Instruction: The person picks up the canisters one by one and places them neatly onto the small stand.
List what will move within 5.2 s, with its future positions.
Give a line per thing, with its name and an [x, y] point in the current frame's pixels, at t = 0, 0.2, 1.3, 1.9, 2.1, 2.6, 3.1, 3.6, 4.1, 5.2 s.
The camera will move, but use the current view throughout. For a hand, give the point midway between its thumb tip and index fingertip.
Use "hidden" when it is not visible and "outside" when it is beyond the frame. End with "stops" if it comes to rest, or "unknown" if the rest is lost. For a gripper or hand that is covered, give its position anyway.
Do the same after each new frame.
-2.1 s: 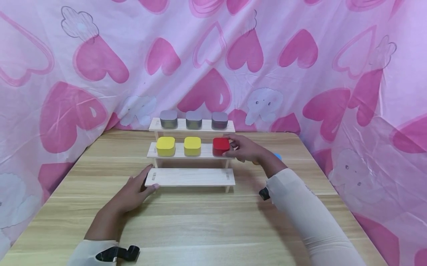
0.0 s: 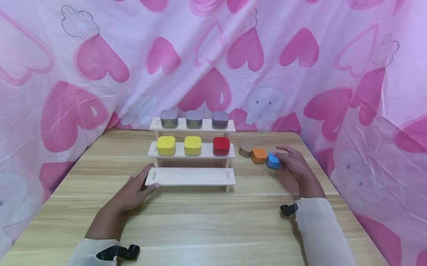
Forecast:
blue square canister: [274, 161] [274, 161] [274, 161] [276, 161] [276, 160] [275, 160] [277, 159] [281, 155] [279, 149] [250, 148]
right hand: [277, 149] [281, 148] [279, 158] [276, 159] [277, 159] [275, 159] [278, 159] [282, 154] [280, 148] [252, 148]

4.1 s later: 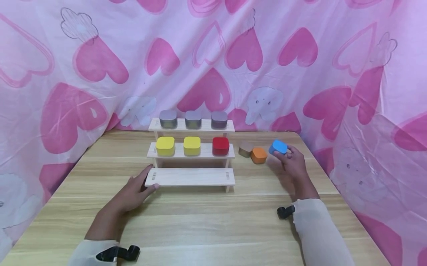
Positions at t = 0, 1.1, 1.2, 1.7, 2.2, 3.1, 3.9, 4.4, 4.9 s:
blue square canister: [278, 149] [249, 148] [245, 151] [221, 166] [204, 173] [170, 174] [164, 174] stops
right hand: [280, 148] [251, 148] [246, 150] [221, 167] [204, 174] [169, 176] [163, 175] [163, 174] [173, 178]

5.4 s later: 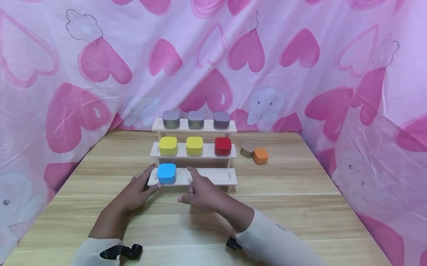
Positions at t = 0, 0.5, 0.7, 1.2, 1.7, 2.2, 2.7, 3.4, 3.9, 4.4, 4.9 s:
right hand: [182, 183] [189, 186] [198, 182] [229, 155] [249, 141] [259, 139] [265, 142] [269, 147] [268, 151] [264, 155] [262, 157]

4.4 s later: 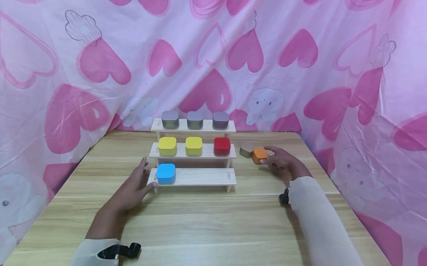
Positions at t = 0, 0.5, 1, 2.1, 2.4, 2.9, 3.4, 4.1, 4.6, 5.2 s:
orange square canister: [260, 155] [260, 155] [260, 155] [264, 155] [264, 154] [258, 156] [246, 164] [224, 170] [208, 172] [197, 173]
left hand: [151, 169] [149, 161] stops
right hand: [263, 155] [261, 157] [262, 156] [266, 156] [266, 156] [259, 159] [247, 167] [224, 172] [209, 175] [197, 176]

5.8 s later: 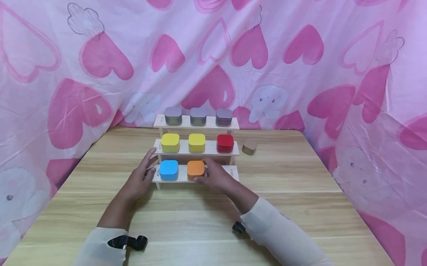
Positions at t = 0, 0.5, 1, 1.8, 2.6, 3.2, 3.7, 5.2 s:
right hand: [194, 172] [196, 172] [200, 174] [218, 180] [247, 173] [254, 162] [257, 152] [251, 149]

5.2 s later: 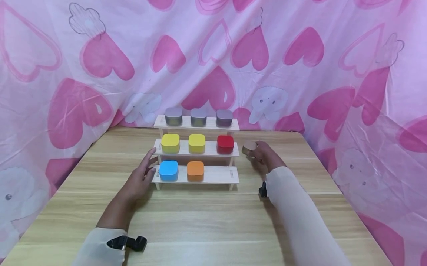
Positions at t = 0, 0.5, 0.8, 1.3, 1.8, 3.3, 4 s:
gold square canister: [249, 149] [250, 148] [254, 148] [253, 151] [254, 154] [225, 169] [224, 170]
right hand: [251, 151] [252, 149] [255, 151] [254, 155] [254, 158] [224, 171] [223, 172]

